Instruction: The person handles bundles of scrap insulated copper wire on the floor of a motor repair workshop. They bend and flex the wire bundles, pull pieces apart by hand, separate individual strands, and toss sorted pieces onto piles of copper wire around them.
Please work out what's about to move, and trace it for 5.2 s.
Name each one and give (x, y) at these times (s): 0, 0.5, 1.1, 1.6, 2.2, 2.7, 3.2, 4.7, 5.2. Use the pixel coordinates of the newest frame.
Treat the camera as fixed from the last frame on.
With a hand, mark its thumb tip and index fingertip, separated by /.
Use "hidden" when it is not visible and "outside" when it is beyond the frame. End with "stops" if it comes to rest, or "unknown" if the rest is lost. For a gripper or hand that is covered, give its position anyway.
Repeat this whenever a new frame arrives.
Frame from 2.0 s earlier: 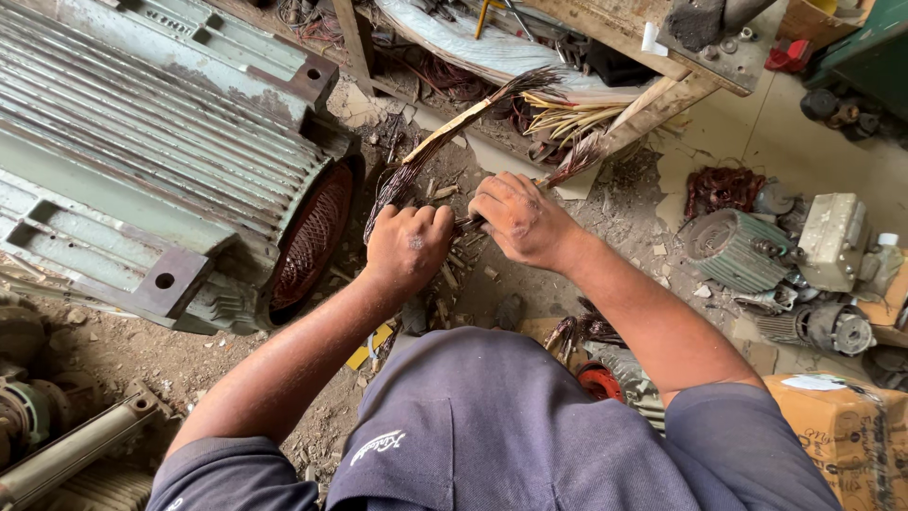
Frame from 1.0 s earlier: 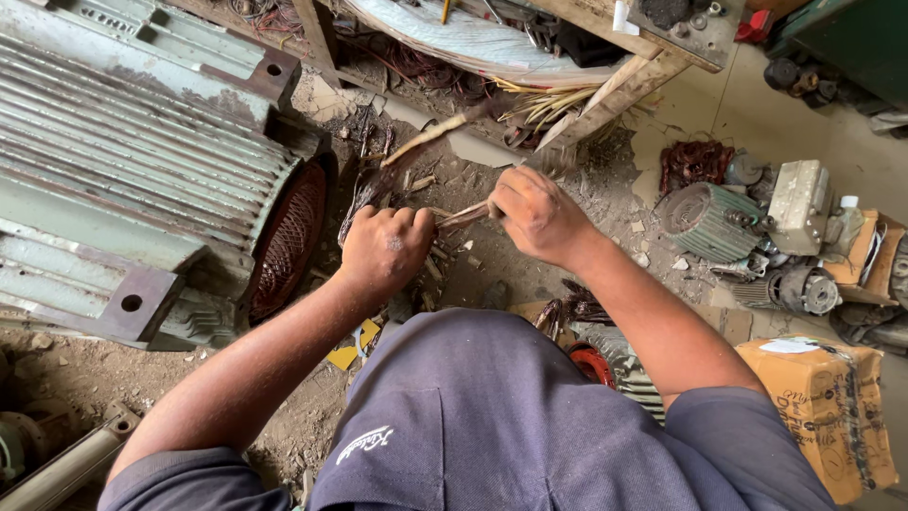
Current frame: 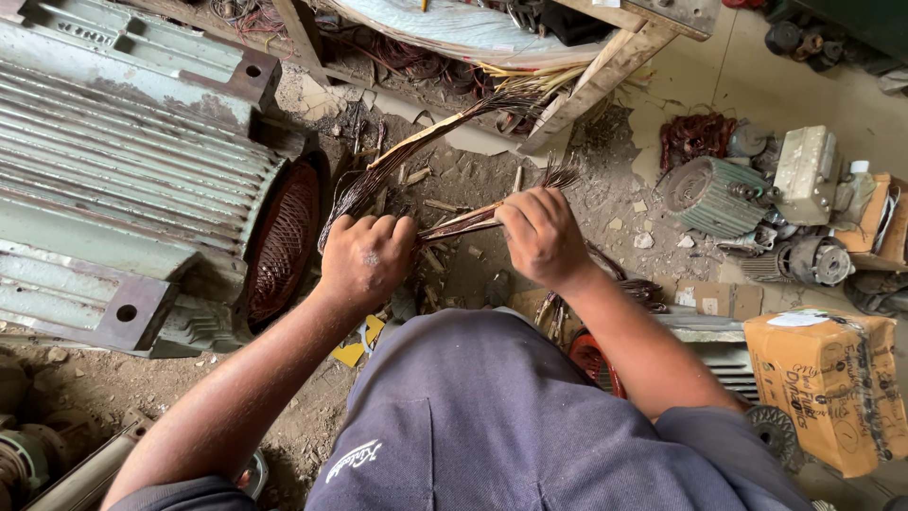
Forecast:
bent copper wire bundle: (428, 220) (428, 218) (431, 211) (429, 208) (422, 222) (423, 204) (427, 207) (386, 202) (390, 203)
white insulation paper strip: (465, 219) (452, 221) (448, 206) (444, 207) (439, 216) (461, 177) (467, 190) (526, 161) hidden
tan insulation paper strip: (423, 136) (417, 152) hidden hidden hidden hidden hidden (448, 199) (428, 221)
left hand: (399, 240)/(395, 240) (409, 237)/(400, 233) (421, 234)/(406, 221) (413, 231)/(403, 217) (409, 237)/(404, 243) (422, 230)/(406, 229) (430, 226)/(410, 232) (345, 214)/(344, 236) (357, 208)/(349, 227)
right hand: (506, 213)/(502, 211) (488, 215)/(481, 212) (472, 212)/(463, 200) (474, 204)/(467, 197) (465, 205)/(464, 201) (475, 180)/(487, 162) (461, 157)/(463, 165) (536, 173)/(557, 158) (466, 201)/(450, 193)

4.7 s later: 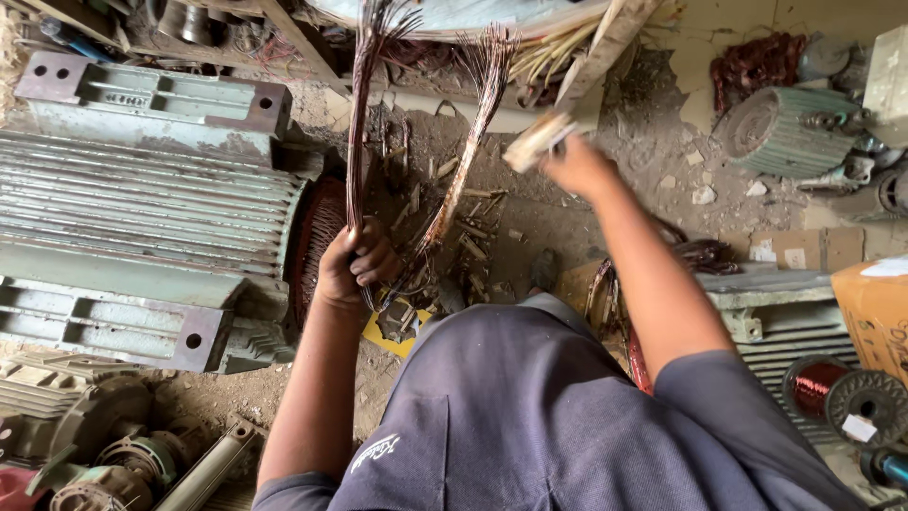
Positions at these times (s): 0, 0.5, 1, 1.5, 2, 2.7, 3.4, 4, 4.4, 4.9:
bent copper wire bundle: (390, 213) (395, 212) (424, 233) (489, 249) (517, 267) (528, 275) (513, 227) (504, 218) (511, 221) (501, 220)
tan insulation paper strip: (451, 199) (435, 223) (449, 229) (509, 241) (535, 261) (550, 273) (529, 225) (527, 215) (541, 209) (557, 201)
left hand: (351, 231)/(356, 252) (361, 224)/(359, 242) (397, 211)/(405, 208) (487, 273)/(478, 258) (510, 292)/(491, 277) (514, 292)/(511, 284) (498, 256)/(497, 246) (488, 247)/(486, 239) (498, 254)/(494, 247) (490, 255)/(488, 244)
right hand: (550, 152)/(573, 131) (474, 196)/(456, 191) (458, 226)/(477, 216) (512, 231)/(530, 239) (552, 256)/(539, 258) (560, 269)/(548, 271) (545, 211)/(534, 206) (547, 200)/(540, 192) (532, 238)/(523, 230) (525, 236)/(514, 225)

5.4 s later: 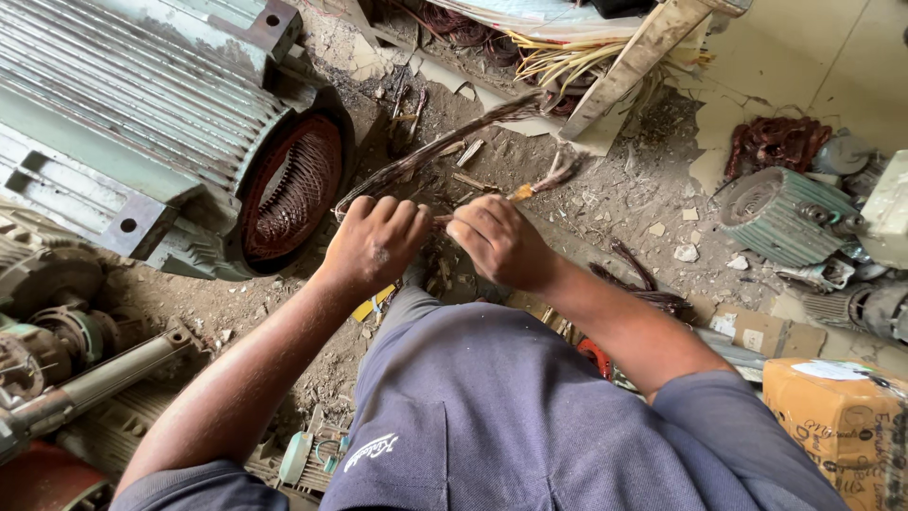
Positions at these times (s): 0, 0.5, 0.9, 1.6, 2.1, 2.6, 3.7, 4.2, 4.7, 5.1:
bent copper wire bundle: (437, 206) (388, 196) (371, 191) (360, 183) (352, 212) (345, 215) (355, 219) (347, 217) (354, 220) (365, 216)
tan insulation paper strip: (522, 193) (403, 210) (381, 212) (378, 160) (361, 188) (354, 193) (351, 197) (356, 202) (359, 206) (390, 208)
left hand: (414, 230)/(417, 213) (356, 221)/(362, 197) (338, 217)/(341, 198) (350, 188)/(346, 176) (347, 205)/(351, 208) (337, 211)/(338, 208) (324, 215)/(320, 207) (331, 217)/(316, 208) stops
right hand: (458, 229)/(453, 222) (441, 216)/(433, 205) (412, 218)/(409, 208) (389, 191)/(387, 155) (365, 198)/(357, 182) (368, 195)/(364, 181) (399, 193)/(399, 188) (369, 217)/(373, 195) (384, 194)/(386, 191) (408, 212)/(407, 199)

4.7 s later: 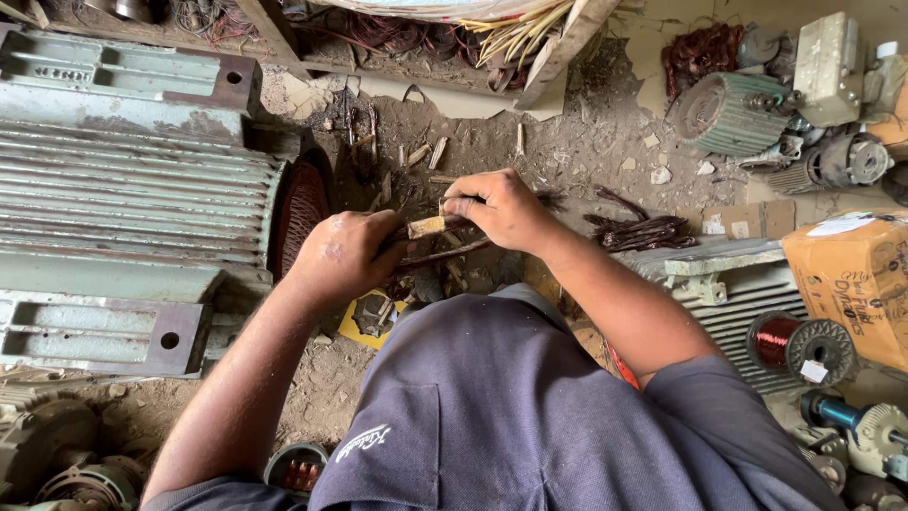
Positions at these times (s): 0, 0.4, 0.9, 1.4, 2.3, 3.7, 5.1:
bent copper wire bundle: (428, 241) (431, 235) (436, 247) (421, 239) (439, 245) (414, 202) (578, 223)
tan insulation paper strip: (428, 226) (446, 220) (449, 230) (427, 234) (439, 224) hidden hidden
left hand: (413, 247)/(391, 243) (409, 252)/(390, 240) (410, 258)/(392, 248) (411, 253)/(393, 242) (429, 259)/(410, 250) (386, 190)/(383, 210) (563, 273)/(542, 273)
right hand: (447, 206)/(445, 203) (468, 216)/(458, 205) (468, 223)/(465, 218) (439, 247)/(423, 211) (448, 211)/(452, 212) (480, 236)/(466, 169) (618, 185)/(633, 177)

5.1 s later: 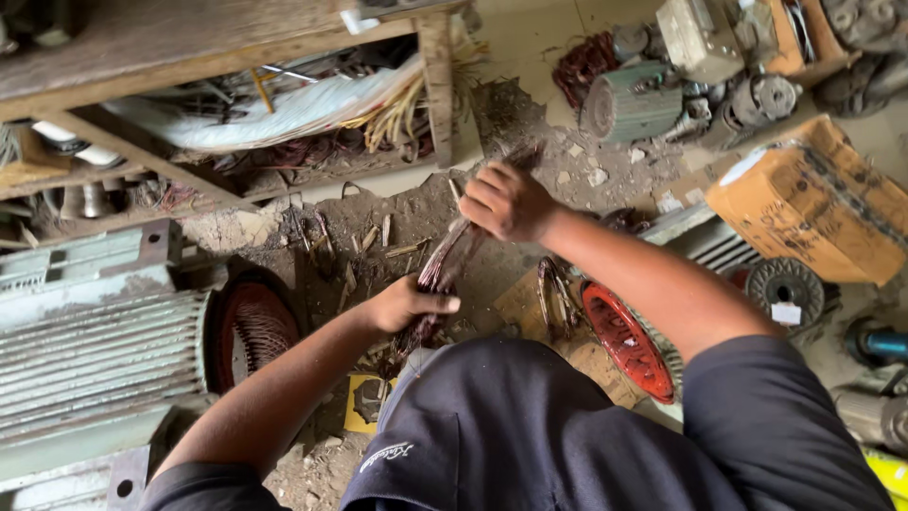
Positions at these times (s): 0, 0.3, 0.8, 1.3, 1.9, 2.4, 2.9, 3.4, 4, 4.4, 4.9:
bent copper wire bundle: (447, 258) (485, 240) (485, 238) (478, 227) (473, 173) (470, 168) (495, 220) (510, 275) (542, 270) (529, 279) (519, 265)
left hand: (456, 306)/(446, 312) (476, 281)/(461, 284) (472, 273)/(453, 262) (447, 248)/(461, 229) (416, 98)/(436, 123) (401, 76)/(436, 114) (454, 203)/(468, 202) (482, 301)/(477, 284) (513, 286)/(494, 274) (504, 292)/(495, 271) (503, 237)/(520, 195)
right hand: (459, 215)/(468, 204) (514, 193)/(525, 197) (540, 194)/(519, 185) (535, 217)/(538, 204) (524, 233)/(550, 227) (512, 236)/(537, 234) (545, 251)/(556, 225) (571, 271)/(574, 269) (584, 273)/(594, 262) (572, 294)/(576, 282) (519, 291)/(527, 283)

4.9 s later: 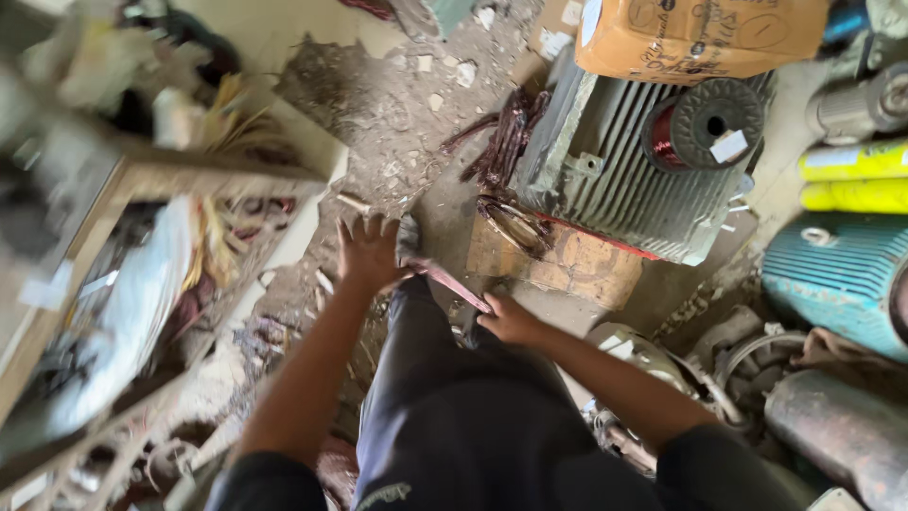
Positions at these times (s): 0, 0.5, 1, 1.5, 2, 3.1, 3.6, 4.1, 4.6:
bent copper wire bundle: (451, 284) (522, 120) (511, 135) hidden hidden hidden hidden hidden hidden
copper wire bundle with paper sleeves: (514, 224) (514, 224) (514, 224) (514, 224) (507, 229) (431, 349) (366, 475) outside outside
left hand: (416, 275)/(399, 220) (429, 261)/(425, 245) (407, 218)/(409, 221) (427, 203)/(451, 214) (380, 239)/(382, 248) (416, 376)/(399, 356) outside/(341, 507) outside outside
right hand: (469, 314)/(472, 293) (510, 136)/(529, 127) (464, 175)/(478, 165) (428, 235)/(438, 223) (498, 232)/(509, 220) (454, 347)/(447, 331) (343, 502)/(318, 502) outside outside

